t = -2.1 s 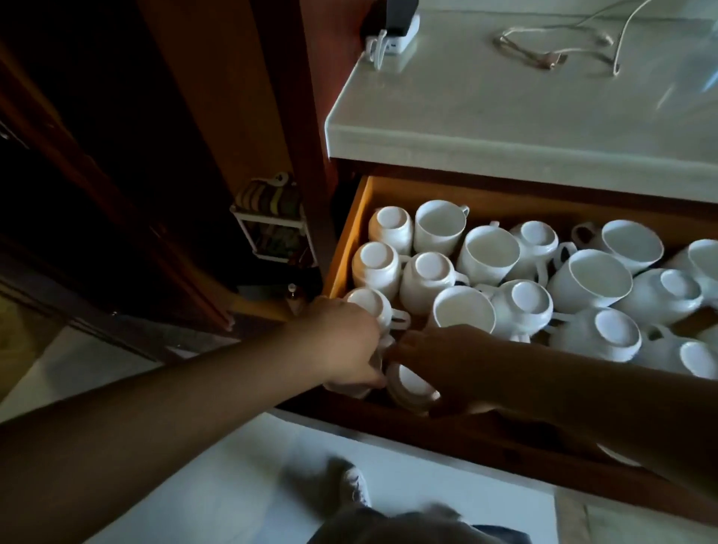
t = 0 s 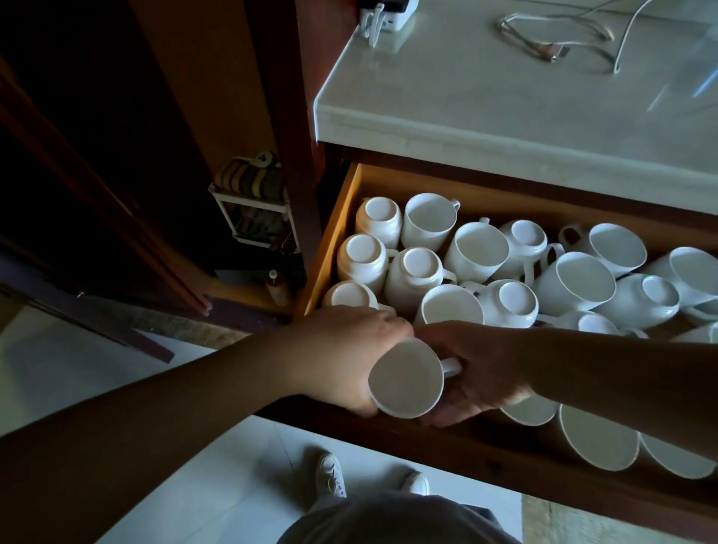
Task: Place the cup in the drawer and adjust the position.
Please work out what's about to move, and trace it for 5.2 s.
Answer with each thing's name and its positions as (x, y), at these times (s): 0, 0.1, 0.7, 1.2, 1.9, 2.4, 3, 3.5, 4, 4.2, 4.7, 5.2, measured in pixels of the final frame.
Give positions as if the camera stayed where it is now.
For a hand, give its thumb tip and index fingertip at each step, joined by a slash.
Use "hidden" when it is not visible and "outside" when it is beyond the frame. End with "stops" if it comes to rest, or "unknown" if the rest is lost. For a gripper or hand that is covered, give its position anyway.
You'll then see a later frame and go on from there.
white mug: (406, 379) (407, 381) (398, 383) (398, 382) (400, 382) (409, 398) stops
white mug: (450, 307) (450, 307) (450, 307) (450, 307) (450, 307) (450, 307) (468, 324) (504, 310) (495, 320) (513, 325) (538, 411) (509, 410)
white mug: (528, 408) (528, 408) (528, 408) (528, 408) (528, 408) (528, 408) (539, 395) (529, 392) (536, 385) (543, 379) (572, 363) (573, 361)
left hand: (387, 406)/(413, 348) (386, 410)/(407, 353) (356, 384)/(354, 349) (360, 381)/(355, 351) (359, 387)/(362, 354) (438, 343)/(437, 306) (477, 346)/(481, 299) (497, 342)/(517, 273) (485, 345)/(500, 293) (498, 351)/(518, 295) (492, 413)/(559, 379) (472, 420)/(525, 375)
right hand: (405, 346)/(404, 376) (407, 346)/(404, 372) (412, 384)/(399, 371) (415, 382)/(396, 372) (409, 380)/(396, 370) (502, 356)/(486, 350) (539, 429)/(487, 347) (523, 422)/(497, 349) (521, 417)/(513, 348) (520, 406)/(523, 339) (542, 386)/(545, 316) (544, 386)/(552, 320)

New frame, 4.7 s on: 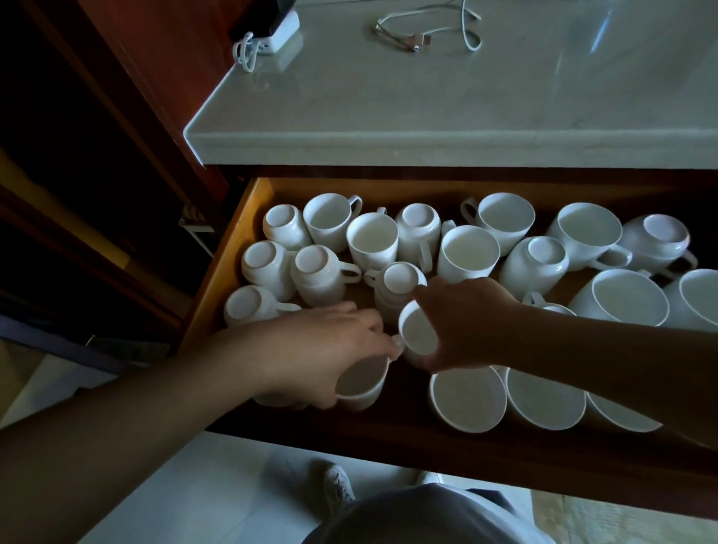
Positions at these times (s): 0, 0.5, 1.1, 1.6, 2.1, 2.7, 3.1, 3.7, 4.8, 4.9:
white mug: (359, 379) (356, 385) (355, 380) (340, 371) stops
white mug: (422, 332) (424, 330) (410, 343) (403, 347) (417, 346) (420, 371) (421, 385) (423, 388) (409, 394) (408, 396)
white mug: (468, 397) (468, 397) (468, 397) (468, 397) (464, 399) (445, 285) (335, 284) (323, 317) stops
left hand: (341, 389)/(407, 349) (345, 400)/(398, 351) (349, 409)/(389, 348) (398, 367)/(387, 318) (411, 380)/(419, 328) (417, 403)/(412, 345) (414, 416)/(427, 332) (411, 414)/(423, 344) (375, 355)/(380, 363) (373, 357)/(388, 368)
right hand: (409, 359)/(418, 292) (413, 358)/(425, 295) (402, 371)/(415, 310) (395, 384)/(396, 306) (454, 364)/(435, 343) (441, 250)/(424, 243) (355, 257)/(355, 247) (339, 293)/(342, 282) (452, 406)/(406, 358) (453, 411)/(412, 368)

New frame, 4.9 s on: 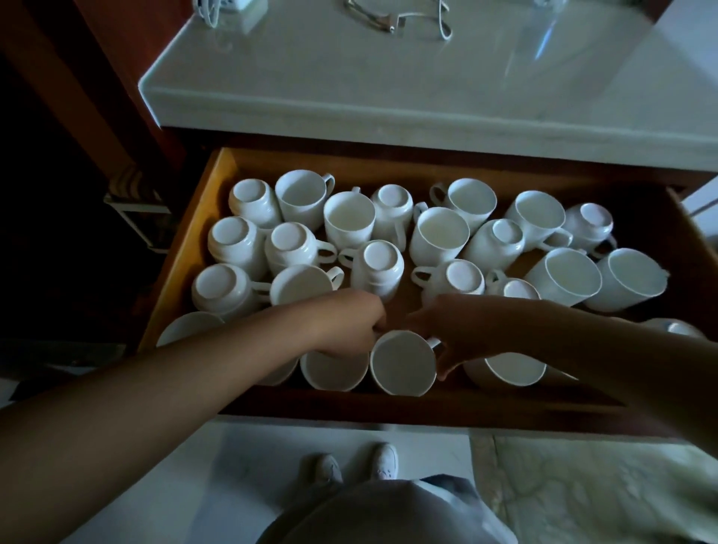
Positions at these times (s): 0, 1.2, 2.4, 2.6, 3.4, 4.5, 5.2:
white mug: (403, 362) (433, 380) stops
white mug: (509, 369) (565, 348) (519, 365) (518, 364) (541, 370) (550, 373) (659, 369)
white mug: (563, 375) (589, 353) (544, 361) (545, 362) (546, 370) (565, 370) (649, 379)
left hand: (362, 330)/(374, 341) (565, 376)/(520, 286) (458, 361)/(513, 322) (462, 390)/(504, 326) (514, 375)/(520, 326) (517, 373)/(514, 332) (670, 374)/(656, 316)
right hand: (437, 376)/(396, 340) (611, 386)/(549, 319) (537, 392)/(509, 315) (539, 397)/(504, 313) (549, 395)/(497, 335) (568, 395)/(509, 335) (706, 374)/(642, 307)

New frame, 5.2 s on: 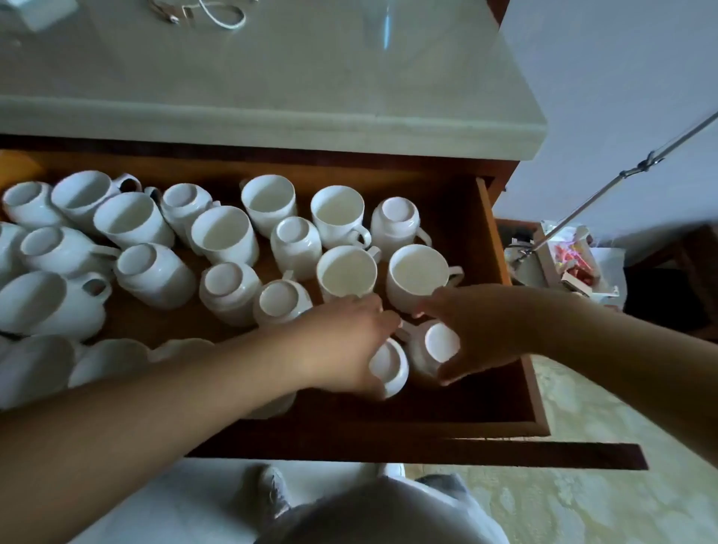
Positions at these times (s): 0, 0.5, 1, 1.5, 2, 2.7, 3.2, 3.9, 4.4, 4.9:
white mug: (384, 368) (379, 376) (306, 279) (271, 283) (298, 297) (351, 350) (341, 374) (332, 368) (332, 383) (332, 384)
white mug: (433, 348) (454, 358) (430, 328) (418, 296) (414, 333) (432, 372) (420, 379) (402, 386) stops
left hand: (392, 385)/(406, 319) (385, 393)/(393, 339) (303, 273)/(307, 256) (244, 261)/(293, 241) (310, 316)/(304, 247) (344, 383)/(389, 309) (329, 396)/(372, 337) (304, 349)/(333, 306) (316, 348)/(336, 347) (326, 354)/(305, 367)
right hand: (437, 383)/(405, 310) (431, 379)/(399, 310) (434, 329)/(407, 284) (425, 237)/(387, 272) (430, 330)/(389, 317) (415, 400)/(389, 324) (385, 399)/(365, 309) (372, 404)/(364, 342) (385, 381)/(350, 349) (383, 362)/(363, 353)

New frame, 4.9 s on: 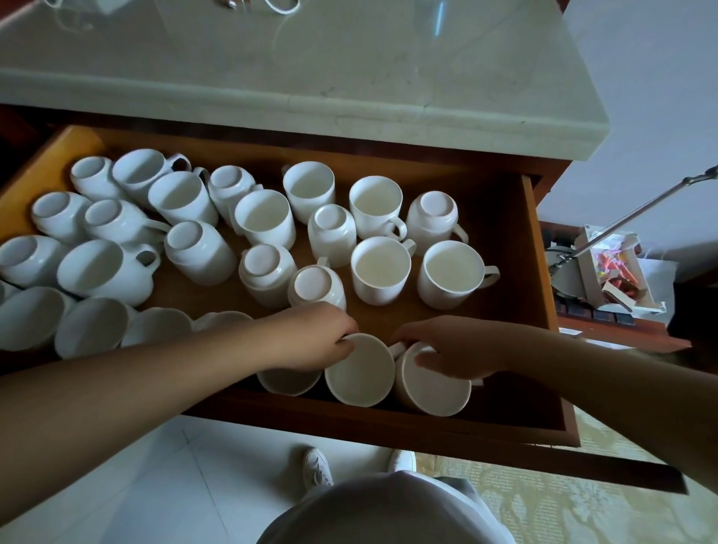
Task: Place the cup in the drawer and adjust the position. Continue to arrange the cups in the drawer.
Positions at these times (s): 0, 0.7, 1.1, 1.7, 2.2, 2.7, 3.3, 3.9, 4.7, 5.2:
white mug: (360, 370) (361, 370) (360, 370) (360, 370) (361, 370) (361, 371) (319, 375) hidden hidden hidden
white mug: (433, 379) (433, 383) (433, 382) (432, 379) (432, 378) (432, 378) (361, 375) hidden hidden hidden
white mug: (30, 260) (30, 260) (30, 260) (30, 260) (30, 260) (30, 260) (30, 260) (20, 268) (46, 251) (36, 263)
left hand: (355, 341)/(334, 351) (358, 347)/(353, 344) (362, 348)/(360, 341) (361, 345)/(361, 346) (357, 338)/(369, 342) (358, 340)/(366, 343) (96, 261)/(125, 263) (30, 266)/(52, 245) (88, 252)/(84, 256) (71, 227)/(63, 235)
right hand: (411, 355)/(391, 344) (412, 351)/(386, 338) (409, 356)/(392, 351) (438, 372)/(457, 358) (433, 357)/(455, 361) (430, 357)/(451, 356) (153, 292)/(163, 284) (92, 296)/(53, 242) (104, 294)/(74, 237) (105, 284)/(92, 225)

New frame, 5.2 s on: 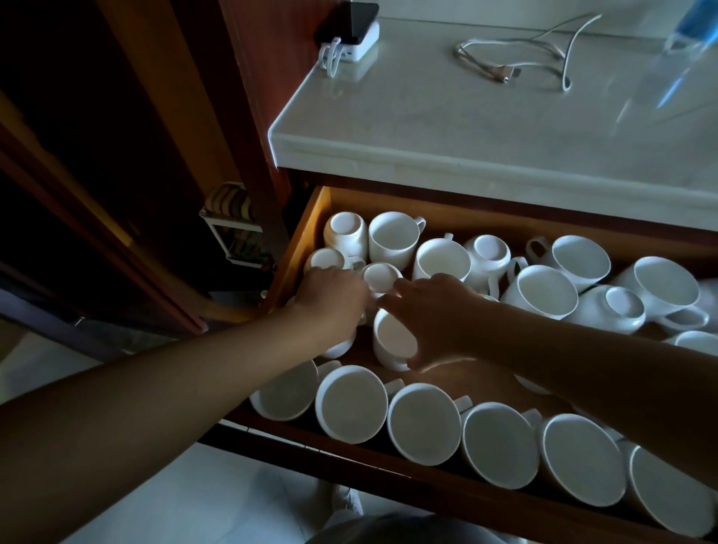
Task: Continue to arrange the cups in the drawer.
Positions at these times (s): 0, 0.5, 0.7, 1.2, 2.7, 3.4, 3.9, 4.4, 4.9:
white mug: (401, 339) (400, 334) (402, 334) (402, 334) (377, 343) (365, 336) (367, 338) stops
white mug: (333, 334) (333, 311) (340, 292) (326, 313) (328, 324) (322, 324) (320, 329) (321, 329) (318, 347)
left hand: (360, 296)/(354, 305) (341, 286)/(322, 289) (344, 267)/(321, 270) (318, 329)/(368, 252) (349, 342)/(325, 312) (337, 347)/(335, 312) (340, 349)/(345, 302) (341, 350)/(345, 307) (361, 329)/(360, 297)
right hand: (406, 363)/(380, 296) (396, 362)/(382, 296) (356, 299)/(358, 272) (352, 300)/(339, 291) (380, 378)/(360, 304) (367, 372)/(353, 304) (379, 372)/(354, 298) (385, 364)/(355, 300) (449, 327)/(435, 285)

